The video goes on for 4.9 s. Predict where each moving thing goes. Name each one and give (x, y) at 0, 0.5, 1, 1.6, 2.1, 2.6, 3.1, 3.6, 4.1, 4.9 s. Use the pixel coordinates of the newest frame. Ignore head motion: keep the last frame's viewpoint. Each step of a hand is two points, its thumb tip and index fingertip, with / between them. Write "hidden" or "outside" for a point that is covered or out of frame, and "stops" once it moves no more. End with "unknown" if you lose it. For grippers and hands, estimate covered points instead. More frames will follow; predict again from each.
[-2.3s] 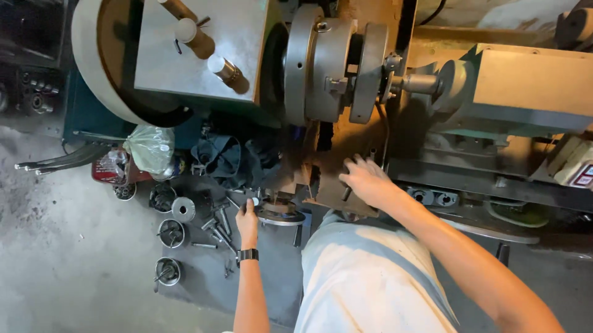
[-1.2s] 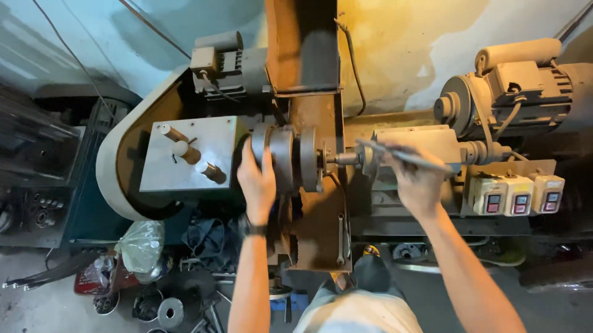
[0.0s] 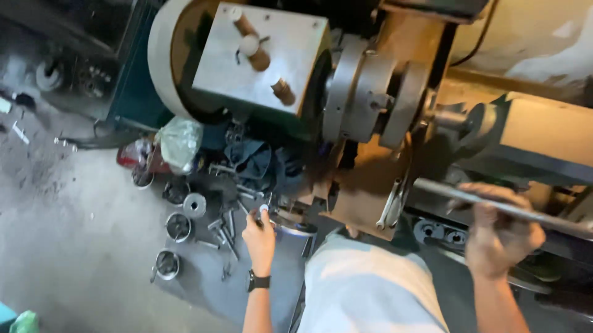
metal rod: (505, 208) (404, 230) (542, 184) (578, 82) (563, 83) (559, 87) (540, 90) (390, 206) (356, 223) (359, 219)
metal handwheel with black handle: (292, 227) (293, 230) (313, 232) (313, 232) (313, 232) (313, 232) (313, 232) (286, 227) (299, 230) (299, 230)
left hand: (266, 213)/(261, 211) (276, 222)/(271, 227) (279, 214)/(256, 209) (359, 52)/(344, 58) (341, 157)/(326, 142) (353, 100)/(335, 79) (275, 221)/(268, 236) (273, 224)/(265, 226) (269, 212)/(252, 220) (364, 62)/(348, 51)
right hand: (482, 205)/(487, 194) (389, 235)/(387, 223) (511, 182)/(523, 173) (591, 68)/(569, 81) (560, 71)/(545, 86) (555, 75)/(543, 87) (529, 92)/(528, 96) (378, 213)/(376, 205) (344, 224)/(341, 227) (353, 225)/(349, 223)

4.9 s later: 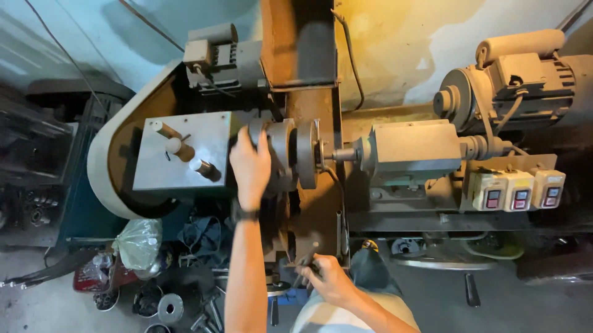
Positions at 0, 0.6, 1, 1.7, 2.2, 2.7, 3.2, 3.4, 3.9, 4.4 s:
metal rod: (307, 263) (307, 258) (303, 260) (283, 273) (287, 267) (305, 260) (304, 257) (304, 256) (312, 256) (285, 261)
metal handwheel with black handle: (269, 290) (269, 290) (269, 290) (257, 300) (265, 295) (265, 295) (265, 295) (265, 295) (265, 295) (253, 297)
left hand: (263, 137)/(250, 132) (268, 125)/(247, 117) (267, 221)/(253, 204) (246, 295)/(227, 305) (232, 294)/(230, 310) (258, 121)/(247, 131) (269, 207)/(247, 191) (260, 204)/(234, 192) (264, 185)/(242, 173) (232, 295)/(227, 303)
right hand: (303, 271)/(299, 270) (303, 268)/(302, 270) (302, 271)/(304, 272) (276, 279)/(284, 289) (279, 278)/(291, 288) (304, 267)/(304, 266) (302, 267)/(301, 268) (303, 265)/(300, 266) (309, 263)/(308, 266) (277, 267)/(285, 281)

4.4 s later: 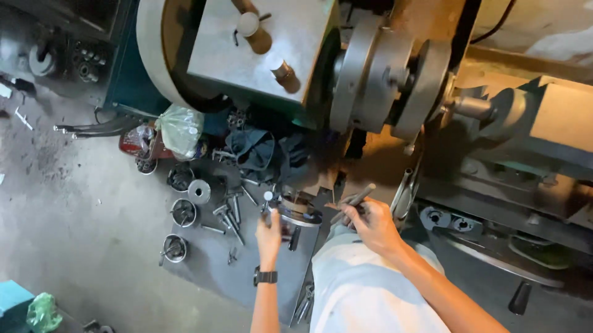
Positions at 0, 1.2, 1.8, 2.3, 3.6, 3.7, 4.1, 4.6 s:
metal rod: (352, 204) (368, 200) (368, 203) (375, 204) (355, 205) (359, 198) (383, 203) (377, 201)
round steel lathe chuck: (385, 80) (376, 83) (372, 83) (377, 81) (384, 80) (384, 80) (379, 78) (373, 79)
metal handwheel with black handle: (298, 216) (320, 225) (320, 225) (320, 225) (307, 222) (314, 221) stops
left hand: (281, 209)/(273, 213) (377, 44)/(355, 17) (352, 142)/(335, 120) (380, 25)/(355, 34) (288, 208)/(276, 214) (295, 202)/(278, 208) (391, 15)/(364, 28) (347, 144)/(335, 122)
right hand: (342, 207)/(346, 224) (362, 208)/(360, 207) (362, 211)/(358, 211) (369, 209)/(367, 211) (344, 207)/(345, 220) (352, 206)/(349, 206) (373, 207)/(372, 211) (368, 207)/(365, 206)

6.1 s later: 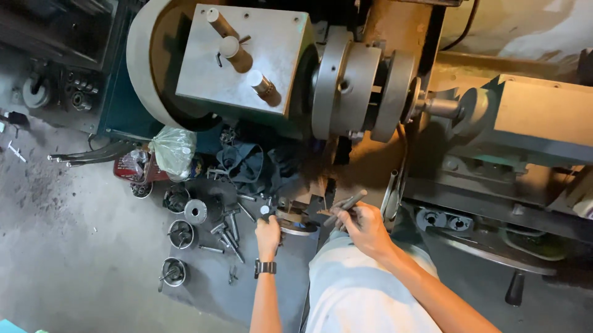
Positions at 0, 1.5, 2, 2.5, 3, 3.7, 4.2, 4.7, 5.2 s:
metal rod: (345, 208) (358, 207) (355, 207) (345, 213) (350, 208) (371, 210) (369, 204) (369, 201) (345, 209)
round steel lathe chuck: (358, 89) (378, 92) (364, 91) (364, 91) (364, 91) (364, 82) (359, 86) (362, 89) (362, 89)
metal handwheel with black handle: (295, 227) (330, 246) (330, 246) (293, 225) (309, 229) (309, 229) (309, 229) (298, 229) (290, 229)
left hand: (274, 216)/(271, 224) (351, 66)/(348, 48) (317, 180)/(309, 165) (274, 217)/(262, 219) (268, 210)/(259, 221) (357, 44)/(334, 37) (343, 90)/(327, 66) (321, 160)/(320, 144) (265, 216)/(265, 224)
right hand: (336, 211)/(339, 227) (353, 215)/(350, 215) (347, 217)/(342, 214) (335, 216)/(337, 227) (342, 214)/(345, 224) (363, 214)/(360, 214) (361, 210)/(358, 209) (358, 209)/(354, 207) (335, 213)/(335, 220)

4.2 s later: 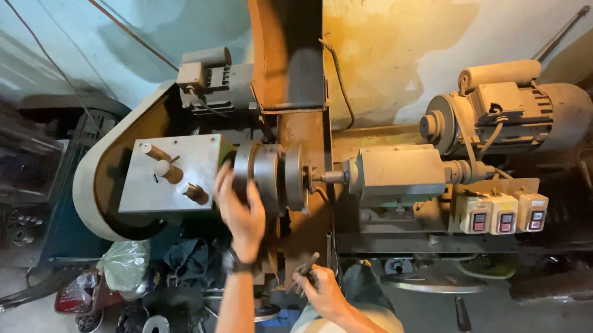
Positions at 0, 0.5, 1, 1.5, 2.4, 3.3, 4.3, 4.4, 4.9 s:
metal rod: (304, 272) (303, 269) (282, 282) (288, 275) (295, 277) (298, 281) (285, 274) (287, 268) (289, 273)
metal handwheel with black handle: (260, 314) (251, 319) (243, 323) (240, 314) stops
left hand: (251, 184)/(233, 171) (251, 242)/(247, 228) (216, 317)/(218, 326) (201, 301)/(195, 304) (261, 211)/(240, 201) (249, 256)/(246, 244) (222, 311)/(207, 324) (224, 296)/(210, 294) (256, 142)/(246, 148)
right hand: (298, 280)/(296, 280) (295, 280)/(292, 279) (274, 289)/(276, 296) (280, 283)/(282, 289) (291, 283)/(288, 283) (293, 288)/(292, 291) (276, 281)/(280, 291) (283, 279)/(278, 278) (288, 281)/(284, 279)

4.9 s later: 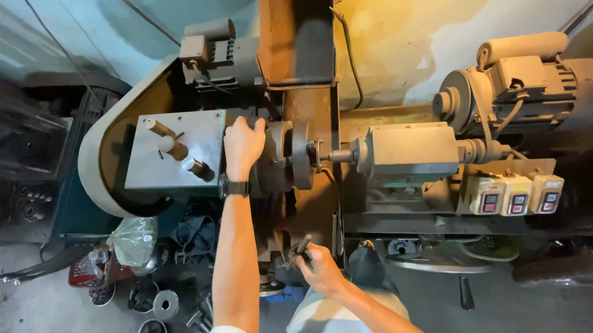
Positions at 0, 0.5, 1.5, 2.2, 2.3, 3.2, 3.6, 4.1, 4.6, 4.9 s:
metal rod: (298, 252) (296, 251) (285, 255) (284, 260) (286, 255) (297, 253) (297, 251) (300, 248) (286, 258) (288, 260)
metal handwheel with black handle: (267, 290) (267, 290) (267, 290) (256, 295) (250, 292) (250, 292) (250, 292) (250, 292) (256, 299) (257, 303)
left hand: (260, 121)/(251, 128) (264, 214)/(244, 205) (241, 296)/(235, 303) (235, 288)/(231, 305) (235, 285)/(221, 298) (266, 208)/(250, 197) (260, 126)/(245, 115) (252, 235)/(237, 222) (248, 298)/(223, 302) (238, 295)/(228, 298)
right hand: (298, 259)/(294, 257) (293, 259)/(292, 262) (283, 266)/(280, 263) (276, 263)/(281, 276) (285, 265)/(281, 264) (293, 261)/(291, 262) (298, 260)/(294, 263) (291, 257)/(295, 264) (277, 262)/(283, 277) (278, 265)/(285, 278)

